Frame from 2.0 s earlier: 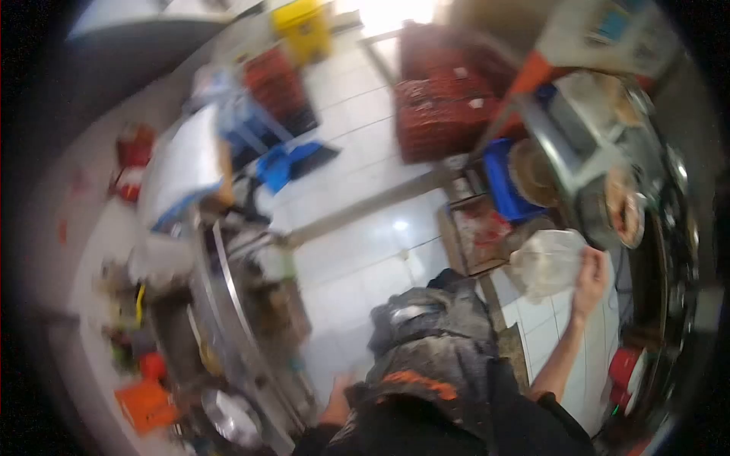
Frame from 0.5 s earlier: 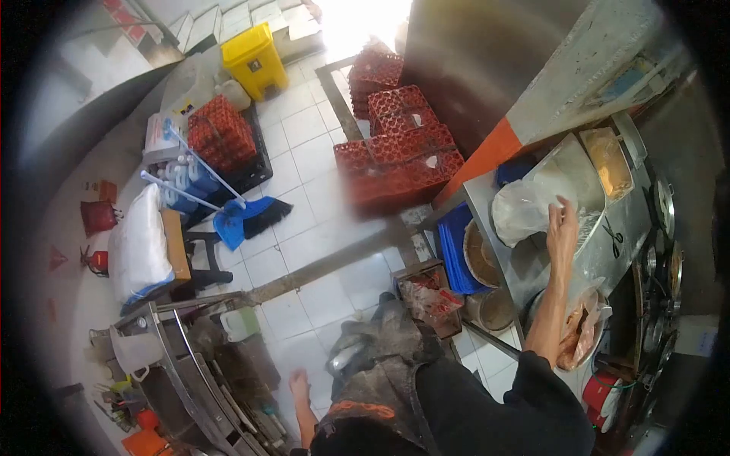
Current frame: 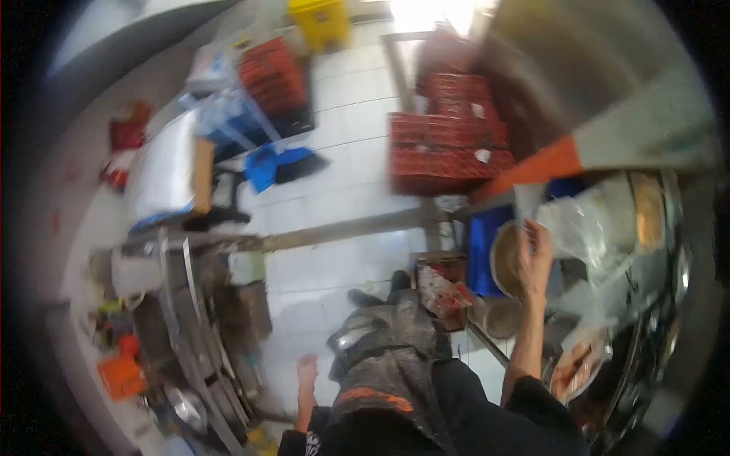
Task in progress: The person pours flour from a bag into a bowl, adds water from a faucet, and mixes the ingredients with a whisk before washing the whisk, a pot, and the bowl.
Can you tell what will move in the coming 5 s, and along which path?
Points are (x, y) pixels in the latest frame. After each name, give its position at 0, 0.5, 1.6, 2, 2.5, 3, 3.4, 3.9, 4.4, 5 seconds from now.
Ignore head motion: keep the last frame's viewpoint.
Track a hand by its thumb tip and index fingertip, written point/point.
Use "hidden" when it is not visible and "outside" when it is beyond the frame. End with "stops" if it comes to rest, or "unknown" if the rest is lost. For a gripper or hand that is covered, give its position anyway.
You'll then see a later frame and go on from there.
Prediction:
large steel mixing bowl: (187, 409) (187, 409) (181, 410) (177, 399) (165, 403) (166, 395) (158, 396) stops
left hand: (314, 354)/(313, 352) (296, 386)/(296, 389) (197, 422)/(205, 422) (192, 409)/(200, 412) (178, 413)/(185, 416) (183, 408)/(190, 411) (172, 406)/(178, 408) stops
right hand: (526, 231)/(528, 219) (359, 270)/(352, 259) (146, 381)/(142, 376) (147, 373)/(140, 369) (142, 374)/(135, 375) (137, 392)/(136, 390) (134, 391)/(135, 390) (136, 383)/(136, 381) (126, 365)/(125, 363) (113, 354)/(112, 352)

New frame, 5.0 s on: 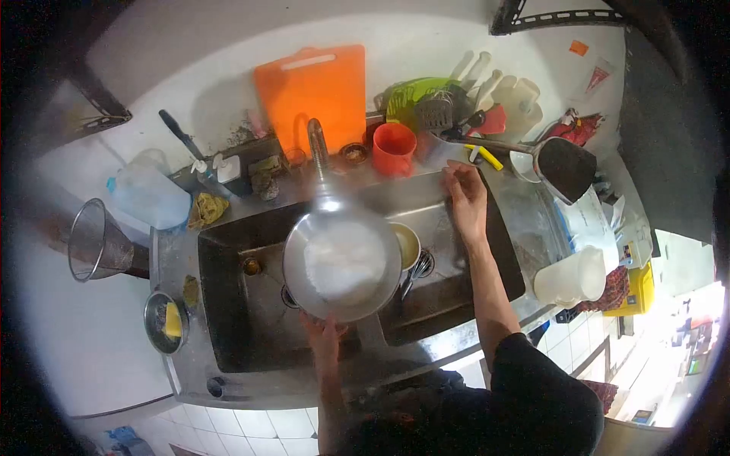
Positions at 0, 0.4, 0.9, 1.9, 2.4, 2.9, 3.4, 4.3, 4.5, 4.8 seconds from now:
large steel mixing bowl: (342, 262) (341, 263) (341, 262) (337, 265) (313, 269) (313, 269) (338, 264) (347, 269) stops
steel balloon whisk: hidden hidden hidden (450, 73) (404, 291) (328, 320) (396, 259) (380, 250) stops
left hand: (333, 309)/(307, 299) (334, 309)/(306, 299) (332, 313)/(302, 304) (323, 313)/(296, 303) (366, 314)/(352, 284) (299, 307)/(322, 279) (316, 301)/(292, 291) (331, 309)/(316, 299) stops
right hand: (451, 175)/(450, 164) (448, 186)/(447, 177) (448, 138)/(455, 127) (480, 31)/(477, 18) (520, 237)/(519, 220) (392, 346)/(378, 286) (391, 238)/(388, 245) (377, 224)/(383, 240) (396, 209)/(393, 228) (375, 213)/(382, 231)

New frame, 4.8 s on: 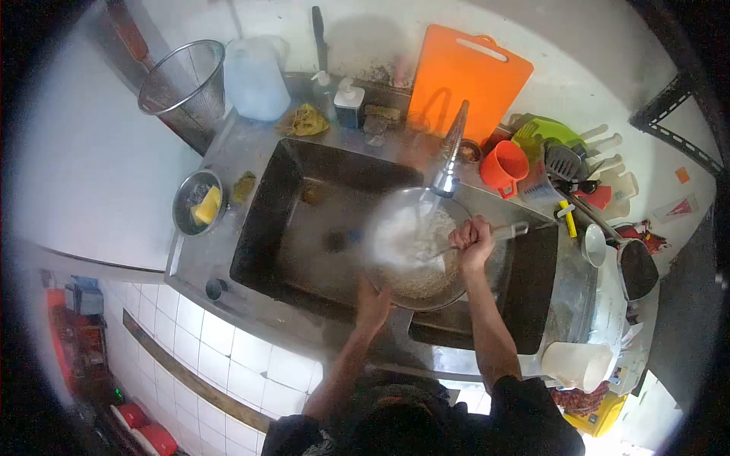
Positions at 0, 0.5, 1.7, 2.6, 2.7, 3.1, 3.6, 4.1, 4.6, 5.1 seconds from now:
steel balloon whisk: (468, 244) (470, 241) (468, 235) (481, 230) (474, 234) (473, 235) (468, 240) (444, 236) (461, 228) (469, 239)
left hand: (388, 276)/(373, 263) (391, 280)/(376, 267) (381, 264)/(367, 242) (392, 288)/(364, 265) (392, 288)/(364, 266) (395, 291)/(367, 276) (378, 268)/(360, 241) (378, 267)/(363, 239) (383, 268)/(364, 240) (385, 270)/(361, 244)
right hand: (481, 215)/(476, 233) (484, 214)/(480, 230) (492, 210)/(484, 223) (497, 205)/(492, 219) (494, 212)/(486, 224) (479, 204)/(476, 218) (488, 212)/(481, 221) (454, 214)/(455, 224) (471, 203)/(469, 211) (480, 207)/(478, 220)

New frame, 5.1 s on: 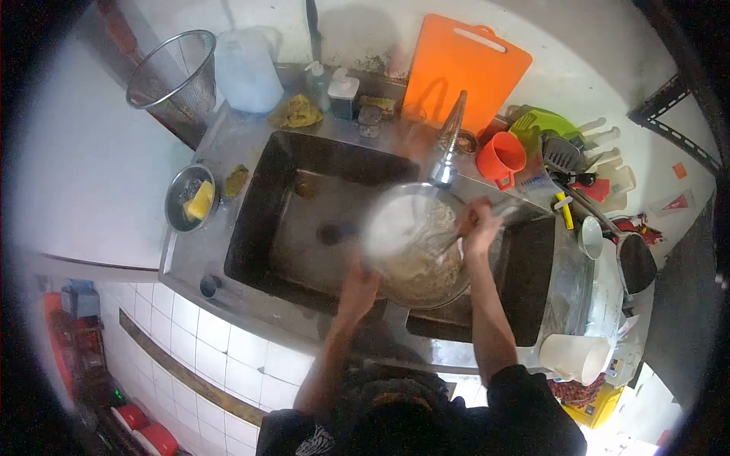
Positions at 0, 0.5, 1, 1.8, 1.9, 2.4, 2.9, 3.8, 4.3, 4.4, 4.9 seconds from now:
large steel mixing bowl: (420, 245) (417, 255) (404, 288) (404, 295) (403, 296) (401, 297) (404, 295) (420, 270) (426, 286) (429, 284) (426, 279)
steel balloon whisk: (468, 231) (477, 251) (470, 265) (437, 286) (445, 284) (462, 289) (467, 284) (479, 244) (483, 245) (480, 242) (457, 245)
left hand: (382, 264)/(358, 237) (385, 290)/(361, 267) (378, 330)/(346, 303) (366, 325)/(346, 300) (364, 325)/(346, 300) (365, 329)/(349, 299) (369, 324)/(352, 297) (379, 282)/(361, 256) (383, 287)/(382, 270) (384, 290)/(382, 271) (383, 296)/(379, 270)
right hand: (479, 199)/(477, 212) (490, 228)/(486, 244) (492, 246)/(482, 255) (443, 260)/(442, 273) (447, 254)/(447, 268) (462, 264)/(464, 277) (475, 257)/(471, 273) (506, 219)/(501, 229) (501, 216)/(498, 228) (503, 216)/(500, 224) (468, 222)/(467, 224)

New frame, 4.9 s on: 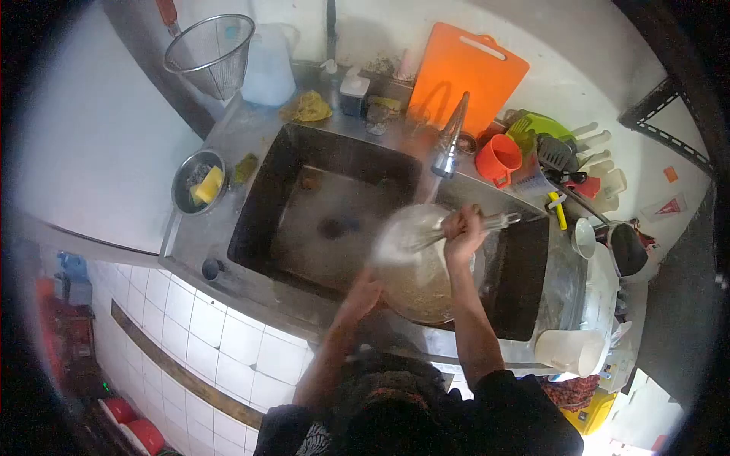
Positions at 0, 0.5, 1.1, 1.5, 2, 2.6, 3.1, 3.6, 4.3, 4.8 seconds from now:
large steel mixing bowl: (428, 264) (417, 273) (404, 280) (399, 284) (396, 282) (396, 285) (402, 284) (406, 279) (416, 241) (417, 244)
steel balloon whisk: (459, 229) (464, 247) (457, 260) (450, 276) (465, 294) (443, 280) (455, 268) (464, 253) (464, 228) (466, 223)
left hand: (387, 279)/(383, 256) (380, 303)/(371, 275) (375, 323)/(360, 299) (370, 321)/(354, 300) (364, 323)/(351, 300) (369, 319)/(353, 302) (365, 316)/(350, 292) (376, 308)/(361, 283) (395, 269)/(372, 250) (389, 271)/(370, 255)
right hand: (469, 207)/(468, 210) (471, 220)/(473, 235) (475, 237)/(470, 255) (448, 250)/(452, 262) (471, 284)/(474, 296) (452, 263)/(453, 267) (471, 248)/(463, 261) (481, 231)/(475, 243) (482, 197)/(476, 212) (474, 194)/(473, 204)

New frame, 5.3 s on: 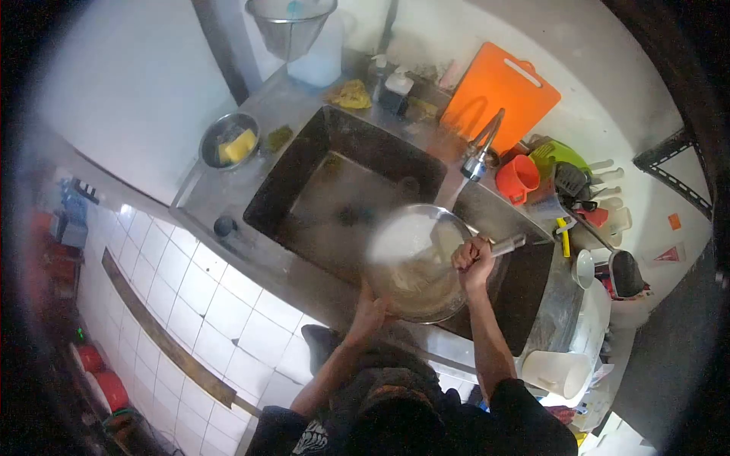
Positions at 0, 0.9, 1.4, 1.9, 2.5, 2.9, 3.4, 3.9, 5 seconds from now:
large steel mixing bowl: (421, 263) (410, 297) (406, 295) (410, 299) (404, 296) stops
steel balloon whisk: (468, 259) (455, 272) (460, 281) (463, 282) (449, 301) (468, 309) (473, 287) (402, 276) (461, 274)
left hand: (391, 290)/(377, 267) (368, 328)/(354, 311) (368, 332)/(347, 307) (358, 313)/(350, 295) (358, 279)/(359, 259) stops
right hand: (487, 234)/(481, 247) (462, 245)/(459, 259) (469, 257)/(468, 272) (475, 260)/(467, 271) (484, 289)/(474, 296) (497, 297)/(489, 302) (493, 255)/(489, 266) (389, 257)/(394, 251) (483, 255)/(479, 264)

